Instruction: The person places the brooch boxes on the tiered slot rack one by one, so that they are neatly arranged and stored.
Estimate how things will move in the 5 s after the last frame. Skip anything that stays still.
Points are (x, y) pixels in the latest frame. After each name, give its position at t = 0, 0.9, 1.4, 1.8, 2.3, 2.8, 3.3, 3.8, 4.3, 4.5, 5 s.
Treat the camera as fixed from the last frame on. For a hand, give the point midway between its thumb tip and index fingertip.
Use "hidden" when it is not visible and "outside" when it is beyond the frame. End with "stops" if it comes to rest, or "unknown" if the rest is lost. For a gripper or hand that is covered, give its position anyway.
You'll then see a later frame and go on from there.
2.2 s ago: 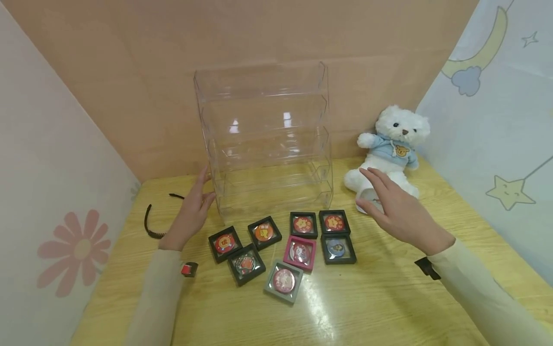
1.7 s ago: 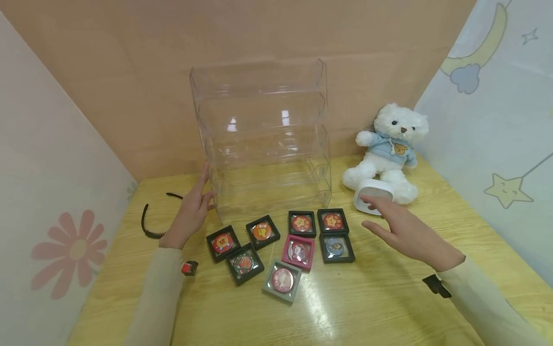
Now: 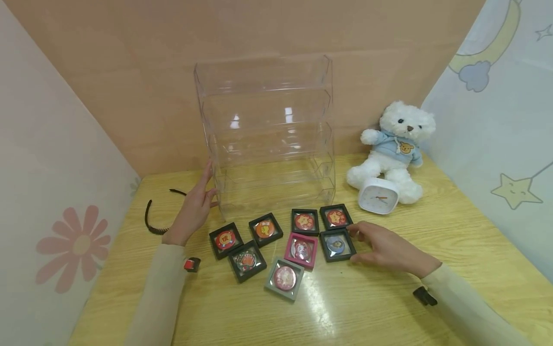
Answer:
black brooch box with blue badge: (338, 245) (341, 246) (344, 247) (344, 246) (341, 237) (331, 226) (317, 214) (305, 209) (290, 200) (285, 197) (276, 186)
right hand: (355, 248) (357, 251) (359, 249) (359, 244) (359, 236) (349, 225) (335, 214) (323, 206) (306, 198) (302, 194) (292, 183)

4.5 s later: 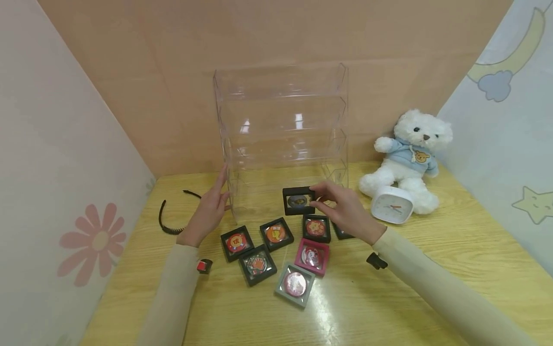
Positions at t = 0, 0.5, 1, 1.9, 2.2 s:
black brooch box with blue badge: (299, 201) (290, 190) (284, 177) (271, 150) (266, 145)
right hand: (315, 199) (305, 188) (299, 174) (285, 145) (281, 139)

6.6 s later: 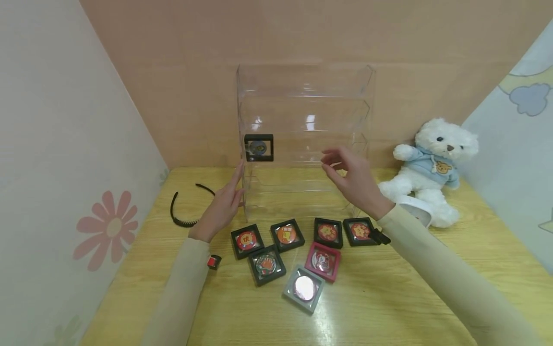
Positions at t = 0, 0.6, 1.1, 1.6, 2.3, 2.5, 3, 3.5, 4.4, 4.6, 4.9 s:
right hand: (328, 159) (353, 181) (367, 202) (376, 218) (386, 231) (384, 232) (378, 231) (374, 232) (377, 233) (380, 235) (383, 236)

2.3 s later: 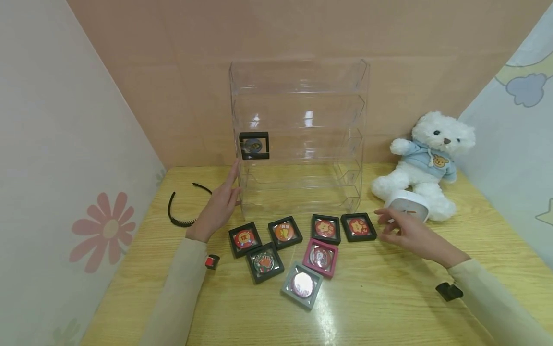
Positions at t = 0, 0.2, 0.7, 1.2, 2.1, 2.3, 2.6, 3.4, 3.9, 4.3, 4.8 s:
right hand: (383, 227) (382, 228) (376, 227) (371, 228) (375, 229) (377, 231) (381, 232) (387, 229) (384, 228) (384, 225) (377, 217)

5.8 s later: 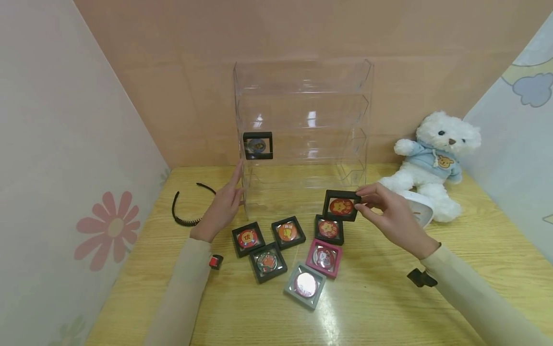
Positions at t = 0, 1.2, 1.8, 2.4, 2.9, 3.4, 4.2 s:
black brooch box with red and yellow star badge: (341, 206) (325, 186) (316, 176) (305, 164) (296, 153) (292, 144) (289, 137)
right hand: (363, 204) (346, 183) (337, 172) (325, 159) (315, 147) (310, 137) (306, 129)

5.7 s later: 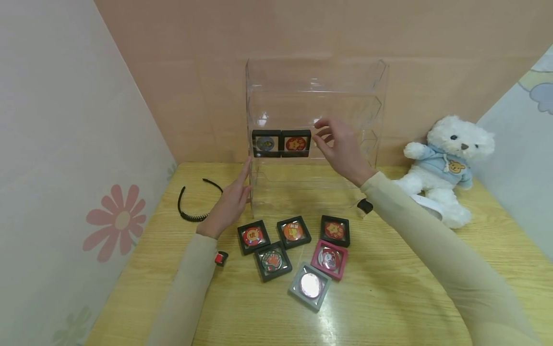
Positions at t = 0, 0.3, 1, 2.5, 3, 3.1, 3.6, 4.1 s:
right hand: (319, 131) (329, 133) (342, 169) (368, 237) (362, 235) (360, 234) (354, 233) (351, 232)

